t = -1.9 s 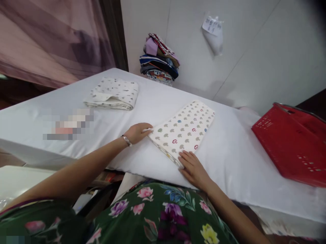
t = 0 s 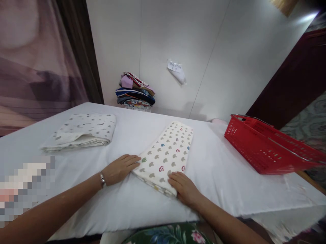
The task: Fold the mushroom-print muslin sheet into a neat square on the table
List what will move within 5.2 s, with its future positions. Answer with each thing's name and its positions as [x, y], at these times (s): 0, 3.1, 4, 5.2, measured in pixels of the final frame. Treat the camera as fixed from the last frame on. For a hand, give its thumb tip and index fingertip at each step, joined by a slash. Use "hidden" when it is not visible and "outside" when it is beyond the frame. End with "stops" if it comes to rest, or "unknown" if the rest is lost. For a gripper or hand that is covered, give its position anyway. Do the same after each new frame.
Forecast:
mushroom-print muslin sheet: [167, 155] [178, 144] [179, 141] [181, 142]
right hand: [176, 188]/[167, 181] [192, 134]/[199, 132] [189, 155]/[199, 146] [192, 153]/[197, 148]

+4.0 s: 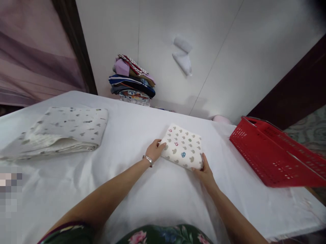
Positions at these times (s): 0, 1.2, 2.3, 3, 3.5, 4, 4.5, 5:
mushroom-print muslin sheet: [182, 147] [183, 148] [181, 150] [180, 150] [177, 158] [176, 158] [176, 160] [167, 148]
left hand: [165, 144]/[162, 141] [179, 153]/[175, 143] [179, 140]/[174, 132] [170, 142]/[161, 141] [166, 148]/[159, 148] [164, 150]/[160, 150] [163, 151]/[161, 149] [155, 140]/[153, 132]
right hand: [193, 167]/[204, 154] [197, 163]/[201, 155] [185, 140]/[190, 135] [194, 140]/[201, 137] [197, 144]/[193, 145] [184, 144]/[181, 136] [184, 145]/[181, 140] [187, 137]/[181, 132]

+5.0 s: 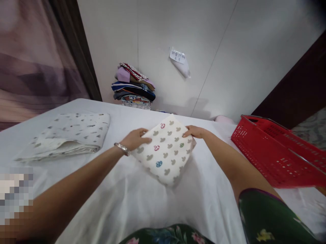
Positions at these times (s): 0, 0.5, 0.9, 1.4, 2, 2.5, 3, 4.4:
mushroom-print muslin sheet: [165, 148] [156, 151] [158, 153] [157, 151] [156, 152] [158, 152] [160, 152] [157, 154]
left hand: [152, 140]/[150, 134] [142, 168]/[151, 162] [146, 176]/[149, 166] [167, 169]/[168, 162] [172, 168]/[173, 162] [174, 172]/[175, 166] [159, 165]/[158, 160] [135, 151]/[134, 147]
right hand: [183, 137]/[178, 132] [177, 149]/[174, 144] [189, 156]/[187, 151] [182, 166]/[184, 167] [180, 167]/[183, 170] [180, 169]/[183, 173] [189, 162]/[188, 164] [178, 141]/[179, 141]

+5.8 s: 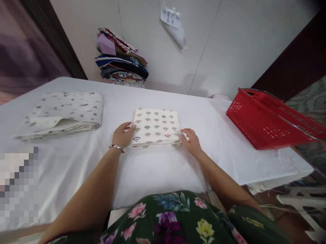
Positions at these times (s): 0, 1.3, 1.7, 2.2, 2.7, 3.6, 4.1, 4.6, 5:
left hand: [135, 126]/[132, 124] [141, 141]/[143, 139] [148, 144]/[153, 142] [160, 143]/[161, 142] [160, 139]/[159, 139] [157, 141]/[158, 139] [156, 142]/[159, 143] [155, 143]/[158, 144] [154, 144]/[158, 144]
right hand: [182, 136]/[180, 131] [176, 138]/[172, 136] [175, 139]/[172, 138] [174, 137]/[172, 136] [174, 142]/[170, 137] [172, 140]/[168, 137] [169, 142]/[165, 137] [162, 134]/[158, 131] [154, 126]/[155, 119]

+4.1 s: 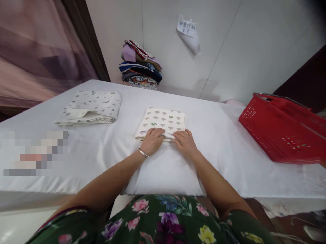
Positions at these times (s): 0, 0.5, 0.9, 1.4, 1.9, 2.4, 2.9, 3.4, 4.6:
left hand: [162, 139]/[164, 140] [161, 140]/[164, 141] [160, 140]/[163, 141] [160, 140]/[163, 140] [160, 139]/[163, 141] [160, 139]/[163, 139] [158, 137]/[161, 133] [146, 133]/[149, 129] [152, 138]/[153, 140]
right hand: [174, 140]/[171, 135] [168, 131]/[164, 129] [162, 124]/[163, 118] unknown

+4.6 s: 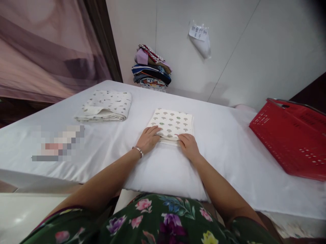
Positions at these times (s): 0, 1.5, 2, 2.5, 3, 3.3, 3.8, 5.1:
left hand: [159, 137]/[160, 140] [164, 140]/[166, 140] [165, 138]/[166, 138] [149, 138]/[151, 136] [148, 136]/[150, 131] stops
right hand: [180, 141]/[176, 136] [179, 139]/[177, 134] [176, 140]/[176, 133] [178, 139]/[177, 134] [178, 138]/[177, 136] [177, 141]/[174, 133] [159, 139]/[158, 137] [152, 140]/[153, 142]

